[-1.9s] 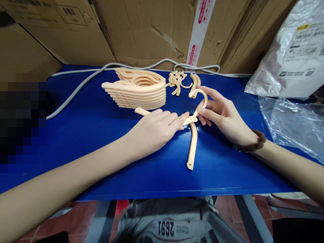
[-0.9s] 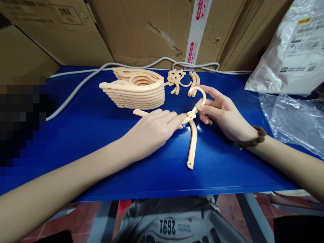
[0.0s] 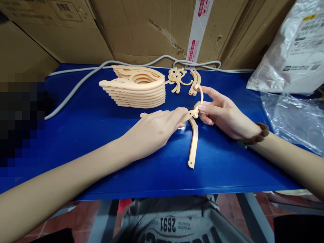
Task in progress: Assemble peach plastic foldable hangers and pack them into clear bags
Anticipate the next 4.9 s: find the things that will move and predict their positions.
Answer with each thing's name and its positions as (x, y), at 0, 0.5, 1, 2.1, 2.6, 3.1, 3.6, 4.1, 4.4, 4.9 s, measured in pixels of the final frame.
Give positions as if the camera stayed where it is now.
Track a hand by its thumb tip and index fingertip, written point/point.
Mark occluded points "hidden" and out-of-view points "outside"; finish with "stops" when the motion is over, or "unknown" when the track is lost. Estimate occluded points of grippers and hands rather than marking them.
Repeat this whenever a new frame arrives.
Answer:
peach plastic hanger arm: (166, 119) (163, 117) (162, 116) (164, 119) (166, 119) (161, 115) (166, 118) (162, 116) stops

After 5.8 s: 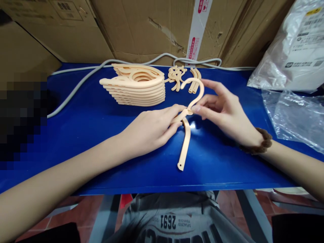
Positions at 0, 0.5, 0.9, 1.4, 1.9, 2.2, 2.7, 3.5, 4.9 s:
peach plastic hanger hook: (200, 90) (189, 93) (184, 93) (185, 94) (184, 98) (187, 100) (186, 100) (186, 99) (191, 105)
peach plastic hanger arm: (170, 122) (162, 130) (158, 131) (157, 131) (157, 132) (157, 133) (157, 134) (156, 136) (164, 134)
peach plastic hanger arm: (186, 143) (205, 122) (207, 121) (211, 125) (207, 123) (204, 125) (205, 121) (205, 123) (208, 128)
left hand: (179, 122)/(185, 114) (188, 119)/(180, 118) (182, 117)/(181, 107) (184, 114)/(185, 114) (186, 112)/(186, 114) (185, 114)/(186, 116) (185, 116)/(187, 119) (184, 118)/(184, 119) (183, 122)/(185, 129)
right hand: (190, 111)/(192, 87) (193, 121)/(189, 117) (193, 115)/(189, 117) (192, 114)/(194, 120) (188, 125)/(194, 128) (187, 128)/(188, 124) (190, 123)/(192, 121) (187, 128)/(187, 124) (187, 131)/(191, 132)

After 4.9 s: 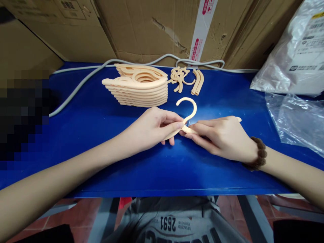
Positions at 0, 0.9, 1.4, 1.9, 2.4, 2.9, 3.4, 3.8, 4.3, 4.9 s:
peach plastic hanger hook: (194, 107) (194, 105) (191, 106) (187, 106) (187, 111) (194, 116) (196, 117) (197, 116) (201, 117) (201, 117)
peach plastic hanger arm: (166, 136) (151, 125) (151, 126) (153, 126) (176, 138) (191, 130) (193, 128) (194, 127) (199, 128) (200, 128)
peach plastic hanger arm: (212, 132) (204, 121) (195, 110) (193, 110) (194, 110) (195, 110) (196, 111) (197, 110) (203, 111) (204, 111)
left hand: (186, 125)/(187, 132) (181, 129)/(172, 128) (183, 132)/(170, 134) (185, 135)/(172, 135) (189, 143)/(179, 136) (185, 130)/(178, 127) (181, 125)/(182, 124) (182, 126)/(184, 125) (183, 129)/(187, 127) (186, 126)/(188, 125)
right hand: (189, 134)/(193, 135) (193, 128)/(196, 122) (190, 129)/(193, 107) (195, 127)/(187, 119) (195, 122)/(195, 123) (207, 116)/(202, 116) (209, 115)/(206, 114) (209, 112)/(207, 110) (179, 83)/(183, 80) (186, 76)/(189, 73)

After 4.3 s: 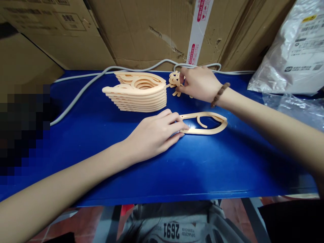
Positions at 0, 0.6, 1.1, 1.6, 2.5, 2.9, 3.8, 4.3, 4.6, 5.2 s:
peach plastic hanger hook: (199, 120) (200, 121) hidden hidden (201, 114) (199, 108) (201, 105) (199, 107) (197, 109) (195, 112)
peach plastic hanger arm: (198, 132) (199, 132) (199, 132) (200, 132) (199, 133) (199, 127) (199, 125) (199, 126) stops
peach plastic hanger arm: (201, 114) (203, 114) (199, 115) (196, 116) (206, 104) (205, 100) (206, 96) (204, 99) (203, 102) (200, 107)
small peach plastic hanger clip: hidden (188, 77) (175, 121) (167, 105) (172, 119) (173, 122) (176, 123) (175, 126) (175, 127) (176, 129)
left hand: (183, 132)/(187, 130) (185, 130)/(188, 129) (178, 110)/(188, 101) (174, 106)/(175, 121) (176, 123)/(170, 128) (178, 123)/(167, 130) (176, 122)/(171, 131) (178, 132)/(166, 129) (180, 131)/(166, 127) (182, 130)/(166, 128)
right hand: (177, 87)/(181, 84) (184, 80)/(187, 77) (181, 133)/(190, 129) (194, 135)/(194, 130) (192, 137)/(187, 130) (193, 130)/(192, 127) (193, 128)/(189, 123) (193, 129)/(190, 124) (193, 129)/(189, 125) (192, 132)/(187, 130)

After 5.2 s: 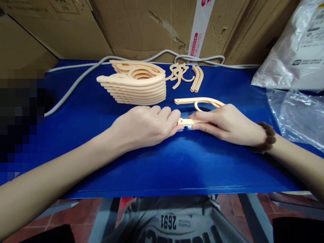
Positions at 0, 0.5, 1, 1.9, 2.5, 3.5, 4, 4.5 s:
peach plastic hanger hook: (196, 105) (198, 101) (198, 100) (200, 100) (192, 102) (193, 107) (197, 103) (196, 101)
peach plastic hanger arm: (199, 122) (198, 122) (198, 122) (197, 120) (197, 116) (201, 130) (203, 129) (197, 129)
peach plastic hanger arm: (201, 100) (204, 93) (204, 92) (205, 92) (194, 96) (197, 101) (201, 99) (203, 96)
small peach plastic hanger clip: (176, 124) (174, 123) (173, 122) (173, 121) (172, 118) (159, 121) (177, 117) (181, 111)
left hand: (181, 124)/(166, 122) (178, 122)/(165, 124) (175, 122)/(163, 126) (175, 119)/(166, 121) (172, 118)/(166, 118) (173, 135)/(177, 133) (175, 120)/(181, 127) (172, 117)/(185, 124)
right hand: (192, 127)/(187, 125) (192, 125)/(188, 120) (192, 124)/(187, 119) (193, 122)/(190, 116) (201, 104)/(202, 107) (202, 107)/(200, 110) (207, 103)/(202, 105) (205, 104)/(202, 105)

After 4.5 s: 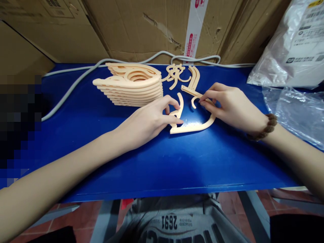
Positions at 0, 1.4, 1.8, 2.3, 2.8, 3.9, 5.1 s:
peach plastic hanger hook: (193, 101) (195, 95) (194, 97) (190, 102) (184, 115) (173, 123) (168, 125)
peach plastic hanger arm: (195, 128) (192, 127) (191, 126) (189, 123) (186, 128) (163, 111) (162, 111)
peach plastic hanger arm: (199, 96) (202, 91) (200, 92) (196, 97) (191, 110) (173, 135) (174, 132)
small peach plastic hanger clip: (178, 111) (185, 117) (177, 122) (177, 114) (177, 112) (178, 110) (177, 110)
left hand: (169, 118)/(183, 124) (177, 130)/(179, 125) (175, 128)/(186, 119) (168, 117)/(181, 110) (171, 117)/(175, 118) (169, 114)/(177, 115) (166, 114)/(173, 117)
right hand: (201, 103)/(199, 104) (204, 101)/(202, 100) (202, 103)/(201, 101) (199, 108)/(198, 106) (192, 120)/(193, 117) (186, 133)/(186, 130) (168, 71)/(176, 72)

